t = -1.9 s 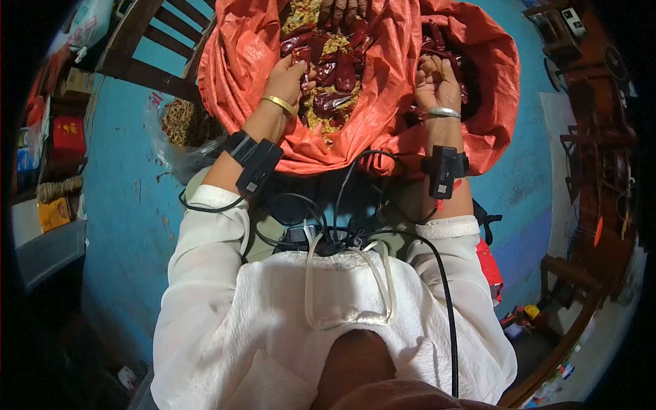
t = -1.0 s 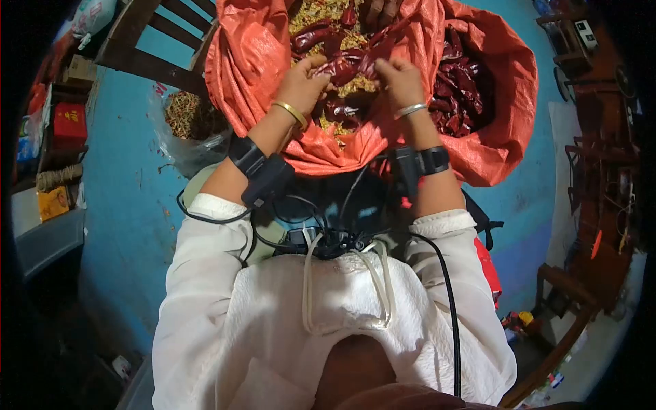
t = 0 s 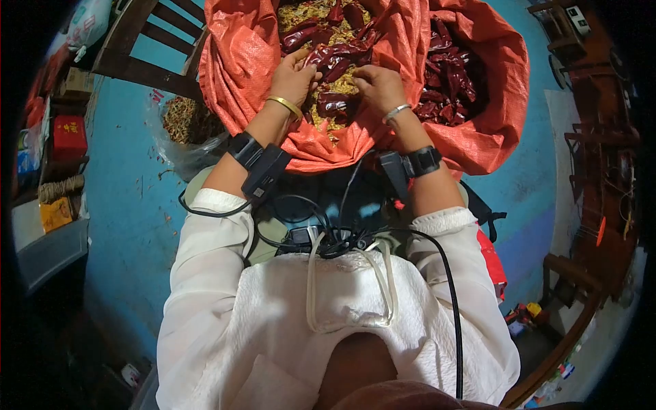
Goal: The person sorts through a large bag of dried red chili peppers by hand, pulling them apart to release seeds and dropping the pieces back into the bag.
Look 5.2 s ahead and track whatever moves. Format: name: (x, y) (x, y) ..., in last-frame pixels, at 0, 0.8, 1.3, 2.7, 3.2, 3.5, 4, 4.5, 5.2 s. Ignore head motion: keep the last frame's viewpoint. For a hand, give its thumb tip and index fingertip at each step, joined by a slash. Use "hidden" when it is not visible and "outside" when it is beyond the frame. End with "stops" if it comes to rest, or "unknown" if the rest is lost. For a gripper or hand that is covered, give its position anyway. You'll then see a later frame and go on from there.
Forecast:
dried red chili pepper: (336, 105) (336, 105) (336, 105) (336, 105) (336, 105) (336, 105) hidden hidden (458, 68)
left hand: (315, 64)/(310, 51) (313, 56)/(311, 48) (262, 32)/(285, 36) (328, 55)/(333, 62) (300, 56)/(308, 62) (166, 80)/(170, 79) (294, 77)/(291, 70) (331, 82)/(337, 65) (318, 90)/(323, 74)
right hand: (356, 78)/(355, 74) (354, 57)/(353, 65) (386, 40)/(381, 38) (352, 64)/(344, 66) (356, 63)/(349, 63) (347, 86)/(347, 75) (348, 94)/(344, 89) (345, 82)/(350, 77) (475, 63)/(471, 61)

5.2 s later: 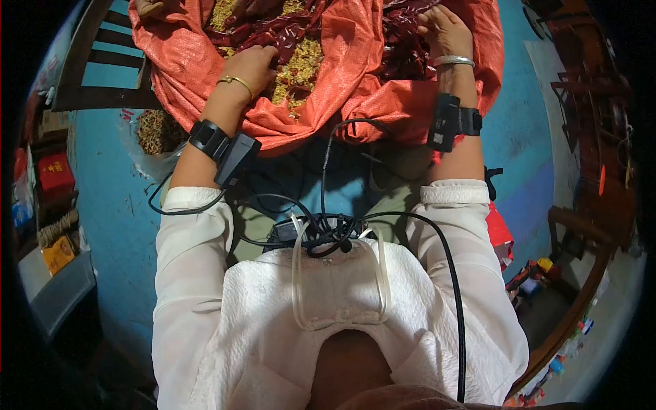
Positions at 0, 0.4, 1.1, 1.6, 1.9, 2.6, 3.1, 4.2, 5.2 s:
left hand: (270, 69)/(273, 52) (275, 68)/(274, 52) (269, 71)/(271, 53) (256, 73)/(255, 54) (250, 78)/(249, 68) (257, 50)/(253, 41) (255, 31)/(252, 29) (271, 79)/(268, 73) (274, 63)/(265, 60)
right hand: (434, 7)/(429, 6) (396, 57)/(394, 53) (403, 39)/(403, 45) (405, 30)/(404, 39) (298, 61)/(297, 55) (267, 89)/(260, 86) (294, 49)/(299, 42) (283, 44)/(293, 43) (290, 57)/(288, 52)

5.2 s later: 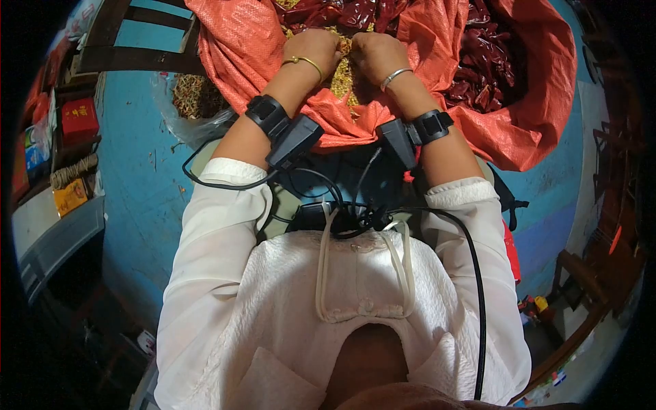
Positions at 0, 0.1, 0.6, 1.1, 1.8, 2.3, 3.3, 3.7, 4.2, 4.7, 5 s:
chili stem with yellow seed clump: (344, 46) (350, 45) (357, 30) (361, 24) hidden hidden (348, 40) stops
left hand: (339, 55)/(330, 48) (339, 47)/(333, 40) (348, 22)/(351, 30) (353, 24)/(353, 23) (337, 2)/(342, 8) (334, 12)/(337, 20) (337, 35)/(340, 39) (345, 34)/(349, 36) (344, 36)/(346, 41) stops
right hand: (358, 52)/(357, 45) (360, 46)/(361, 39) (367, 25)/(365, 25) (367, 28)/(366, 22) (367, 28)/(365, 28) (360, 40)/(361, 32) (356, 37)/(357, 41) (352, 38)/(352, 41) (349, 45)/(350, 45) (361, 36)/(357, 31) (359, 36)/(353, 29)

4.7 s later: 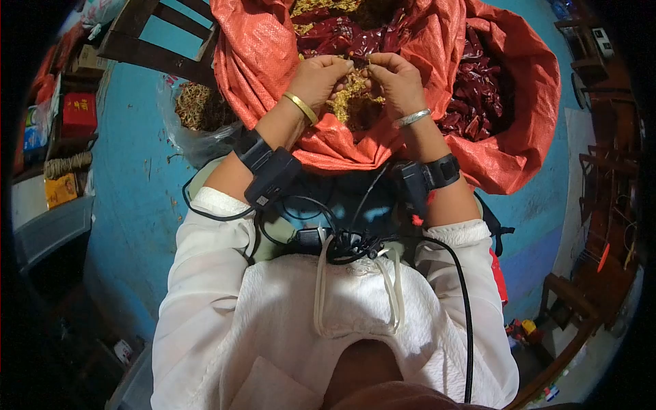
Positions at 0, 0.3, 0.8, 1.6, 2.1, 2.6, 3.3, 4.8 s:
left hand: (352, 64)/(353, 71) (351, 64)/(354, 71) (351, 68)/(358, 74) (213, 55)/(219, 58) (158, 77)/(173, 73) (336, 63)/(334, 50) (344, 57)/(342, 50) (344, 33)/(344, 35)
right hand: (370, 67)/(366, 62) (367, 67)/(362, 60) (363, 70)/(356, 61) (376, 59)/(369, 59) (333, 89)/(330, 74) (340, 84)/(337, 79) (375, 60)/(374, 63) (386, 53)/(385, 56)

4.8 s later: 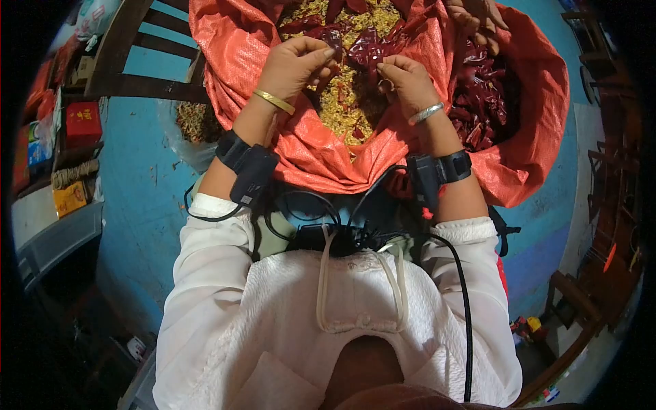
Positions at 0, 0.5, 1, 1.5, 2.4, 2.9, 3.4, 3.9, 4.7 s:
left hand: (330, 50)/(330, 51) (173, 94)/(182, 88) (318, 63)/(325, 60) (348, 54)/(346, 47) (353, 36)/(349, 33) (355, 45)/(354, 40) (344, 40)/(345, 36) (231, 64)/(230, 53) (196, 61)/(192, 54)
right hand: (378, 65)/(378, 68) (362, 78)/(362, 81) (370, 67)/(368, 72) (385, 68)/(383, 70) (386, 61)/(385, 65) (387, 60)/(385, 62) (383, 67)/(380, 71) (368, 76)/(365, 81) (364, 74)/(362, 78)

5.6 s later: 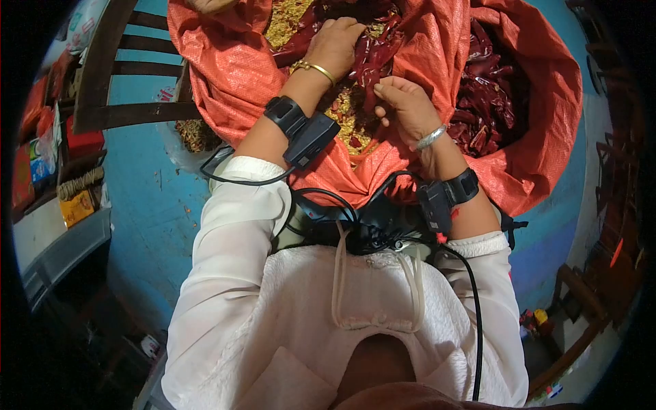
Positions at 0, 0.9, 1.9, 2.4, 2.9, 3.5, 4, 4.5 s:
left hand: (352, 39)/(366, 24) (344, 39)/(341, 35) (335, 49)/(331, 45) (333, 53)/(339, 47) (330, 55)/(327, 47) (339, 54)/(338, 54) (316, 66)/(319, 66) (187, 139)/(189, 133)
right hand: (376, 86)/(374, 88) (377, 86)/(375, 88) (374, 90)/(373, 95) (375, 88)/(373, 92) (374, 90)/(372, 94) (376, 85)/(373, 88) (363, 95)/(361, 98) (359, 101)/(358, 103)

